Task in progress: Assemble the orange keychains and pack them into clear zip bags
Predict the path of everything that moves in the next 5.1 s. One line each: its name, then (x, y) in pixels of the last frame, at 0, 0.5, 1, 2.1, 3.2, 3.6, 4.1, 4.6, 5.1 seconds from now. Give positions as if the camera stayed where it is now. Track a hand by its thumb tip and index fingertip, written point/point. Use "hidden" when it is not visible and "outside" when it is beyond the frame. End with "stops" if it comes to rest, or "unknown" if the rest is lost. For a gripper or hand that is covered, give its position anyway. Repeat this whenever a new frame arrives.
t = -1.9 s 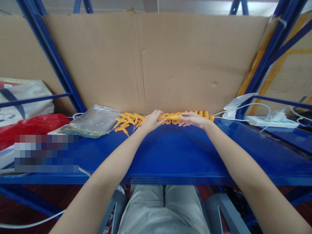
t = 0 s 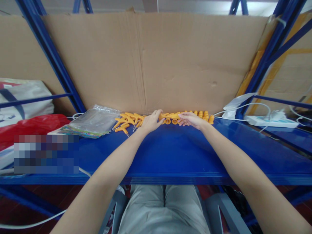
orange corkscrew with sleeve: (172, 116) (179, 107) (176, 116) (175, 118) (174, 115) (176, 117) stops
left hand: (163, 119)/(162, 113) (153, 124)/(151, 118) (164, 125)/(167, 118) (168, 127)/(170, 119) (169, 127)/(172, 119) (168, 126)/(167, 120) (167, 126)/(168, 121) (163, 124)/(160, 116) (163, 125)/(160, 117)
right hand: (177, 115)/(177, 117) (180, 109)/(183, 108) (176, 120)/(175, 115) (175, 124)/(171, 119) (175, 119)/(173, 119) (175, 119)/(173, 119) (175, 120)/(172, 120) (182, 118)/(180, 115) (175, 121)/(175, 116)

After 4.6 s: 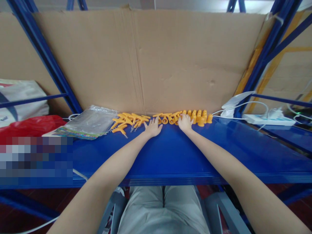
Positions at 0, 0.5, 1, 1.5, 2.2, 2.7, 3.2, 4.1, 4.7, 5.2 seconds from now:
orange T-handle corkscrew: hidden hidden hidden (143, 119) (143, 119) (143, 119) (141, 112) (154, 112) (156, 114) (164, 117)
orange plastic corkscrew sleeve: hidden hidden hidden (190, 114) (190, 114) (185, 113) (185, 113) (182, 118) (180, 119) (178, 119)
left hand: (162, 124)/(158, 116) (162, 125)/(159, 117) (162, 125)/(159, 117) (160, 124)/(159, 117) (142, 123)/(145, 120) (141, 123)/(143, 117) (140, 116)/(142, 109) (157, 112)/(154, 111) (156, 113)/(153, 112) (163, 115)/(160, 117)
right hand: (180, 118)/(178, 115) (174, 120)/(173, 115) (174, 119)/(175, 113) (178, 119)/(176, 114) (191, 115)/(187, 111) (185, 114)/(182, 111) (184, 114)/(185, 111) (180, 121)/(178, 118) (178, 121)/(177, 118) (176, 121)/(172, 117)

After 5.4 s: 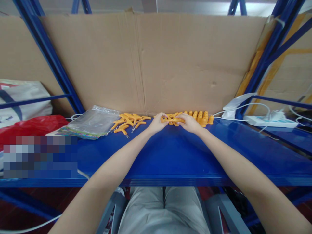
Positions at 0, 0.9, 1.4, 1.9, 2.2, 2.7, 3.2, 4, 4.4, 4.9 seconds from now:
right hand: (178, 122)/(173, 118) (179, 123)/(176, 117) (178, 117)/(177, 118) (178, 120)/(177, 117) (178, 113)/(180, 123) (177, 118)/(179, 118) (177, 115)/(176, 119) (179, 111)/(179, 125) (180, 110)/(177, 124) (177, 117)/(176, 117)

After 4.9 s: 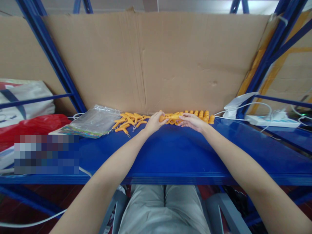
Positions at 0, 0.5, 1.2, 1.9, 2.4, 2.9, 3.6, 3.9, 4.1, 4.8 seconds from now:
orange T-handle corkscrew: (163, 118) (179, 108) (179, 113) stops
orange plastic corkscrew sleeve: (175, 118) (189, 112) (185, 118) stops
orange T-handle corkscrew: hidden hidden (146, 117) (146, 117) (146, 117) (150, 119) (155, 125) (156, 125) (158, 125) (164, 130)
left hand: (167, 119)/(164, 117) (161, 119)/(158, 113) (159, 123)/(156, 119) (146, 124)/(146, 121) (145, 122)/(145, 121) (147, 114)/(148, 115) (152, 111)/(154, 111) (158, 115)/(156, 119) (165, 120)/(159, 126) (168, 129)/(161, 130)
right hand: (177, 117)/(177, 117) (185, 114)/(186, 109) (186, 122)/(185, 114) (191, 122)/(189, 112) (192, 124)/(188, 116) (192, 124)/(188, 116) (191, 124)/(188, 116) (191, 124)/(188, 116) (191, 124)/(188, 117) (192, 119)/(188, 113)

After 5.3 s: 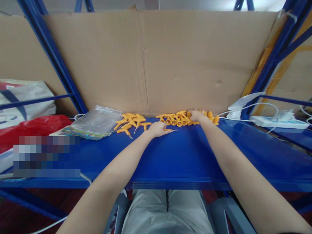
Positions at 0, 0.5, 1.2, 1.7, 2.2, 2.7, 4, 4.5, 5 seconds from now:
orange plastic corkscrew sleeve: (190, 114) (192, 113) (194, 117) (195, 121) (194, 123) (191, 122) (185, 126) (185, 128) (183, 129)
left hand: (171, 130)/(164, 131) (171, 130)/(164, 131) (170, 130)/(164, 131) (170, 130)/(164, 131) (165, 132)/(161, 129) (161, 132)/(161, 130) stops
right hand: (193, 117)/(187, 113) (194, 111)/(192, 110) (196, 120)/(194, 118) (195, 120)/(195, 116) (190, 128)/(192, 129) (191, 126)/(189, 123) (187, 128)/(185, 124) (185, 130)/(183, 126) (184, 131)/(182, 130)

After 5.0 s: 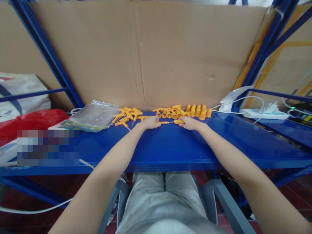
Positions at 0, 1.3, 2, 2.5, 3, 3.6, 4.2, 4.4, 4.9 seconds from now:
orange T-handle corkscrew: (162, 123) (162, 117) stops
orange plastic corkscrew sleeve: (178, 122) (177, 117) stops
left hand: (159, 124)/(158, 122) (163, 120)/(162, 115) (165, 117)/(160, 113) stops
right hand: (179, 123)/(177, 123) (177, 119)/(173, 116) (176, 118)/(174, 117) (177, 111)/(175, 112) (178, 110)/(176, 118) (177, 116)/(178, 119) (176, 117)/(177, 116) (176, 112)/(178, 118) (177, 109)/(179, 120)

